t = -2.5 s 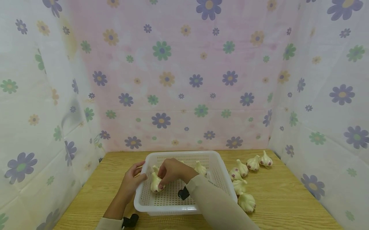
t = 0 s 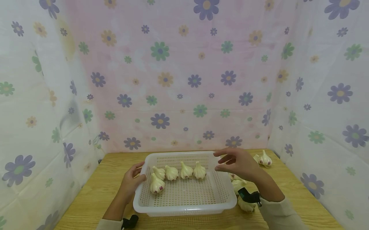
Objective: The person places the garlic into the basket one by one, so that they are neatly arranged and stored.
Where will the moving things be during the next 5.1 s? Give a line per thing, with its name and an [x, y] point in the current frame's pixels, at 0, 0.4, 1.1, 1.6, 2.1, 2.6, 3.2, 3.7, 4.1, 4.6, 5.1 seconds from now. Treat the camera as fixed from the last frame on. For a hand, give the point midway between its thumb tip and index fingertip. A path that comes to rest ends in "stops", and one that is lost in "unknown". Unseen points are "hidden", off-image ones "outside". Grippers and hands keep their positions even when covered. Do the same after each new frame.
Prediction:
white garlic bulb: [238, 185] [238, 185] [238, 185] [238, 185] [238, 185] [238, 187] [241, 186] [246, 185] [245, 185] [245, 186] [248, 179]
right hand: [219, 162] [233, 166] [244, 172] [245, 178] [245, 181] [245, 183] [248, 182] [253, 181] [253, 181] [252, 183] [255, 175]

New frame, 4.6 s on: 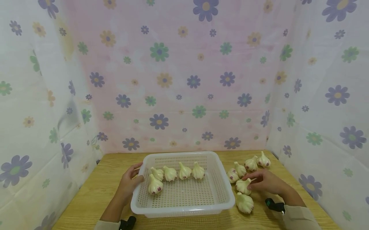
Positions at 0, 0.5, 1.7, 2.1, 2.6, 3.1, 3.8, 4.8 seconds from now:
white garlic bulb: [243, 187] [247, 180] [235, 165] [226, 161] [215, 158] [205, 160] [193, 168] [180, 179]
right hand: [251, 184] [254, 176] [242, 160] [233, 156] [221, 154] [209, 156] [196, 164] [182, 175]

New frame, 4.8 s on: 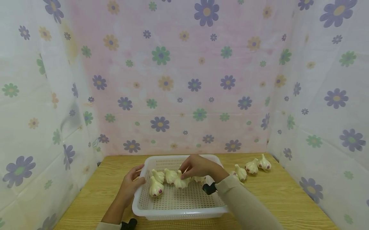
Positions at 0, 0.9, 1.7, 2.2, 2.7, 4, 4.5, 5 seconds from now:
white garlic bulb: [181, 181] [174, 187] [173, 188] stops
right hand: [183, 178] [177, 184] [176, 184] [176, 183] [177, 184] [180, 180] [191, 173] [213, 171]

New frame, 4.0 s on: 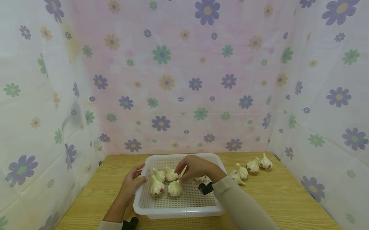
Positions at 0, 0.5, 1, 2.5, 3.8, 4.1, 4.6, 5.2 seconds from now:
white garlic bulb: [251, 202] [251, 202] [251, 202] [251, 202] [248, 203] [248, 201] [248, 196] [248, 189]
right hand: [181, 179] [193, 172] [214, 170] [244, 188] [247, 195] [248, 194] [249, 189] [249, 184]

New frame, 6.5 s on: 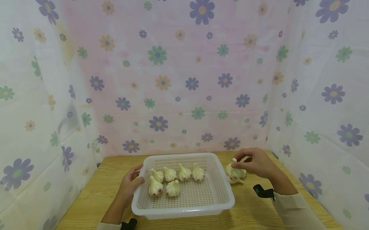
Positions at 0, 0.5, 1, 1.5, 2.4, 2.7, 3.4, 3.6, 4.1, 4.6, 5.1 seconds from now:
white garlic bulb: [235, 171] [224, 166] [213, 166] [202, 170] [193, 179] [191, 182] [187, 185] stops
right hand: [237, 164] [225, 160] [214, 161] [203, 165] [193, 174] [192, 177] [188, 179] [188, 180] [189, 181] stops

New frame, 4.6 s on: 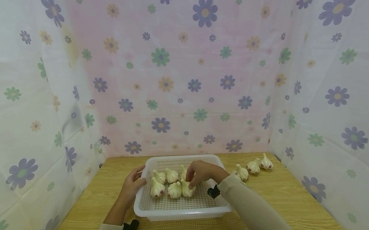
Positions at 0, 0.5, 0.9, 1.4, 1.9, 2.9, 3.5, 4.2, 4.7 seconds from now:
right hand: [191, 186] [191, 185] [191, 181] [200, 173] [214, 164] [242, 166] [241, 174] [240, 179] [245, 184]

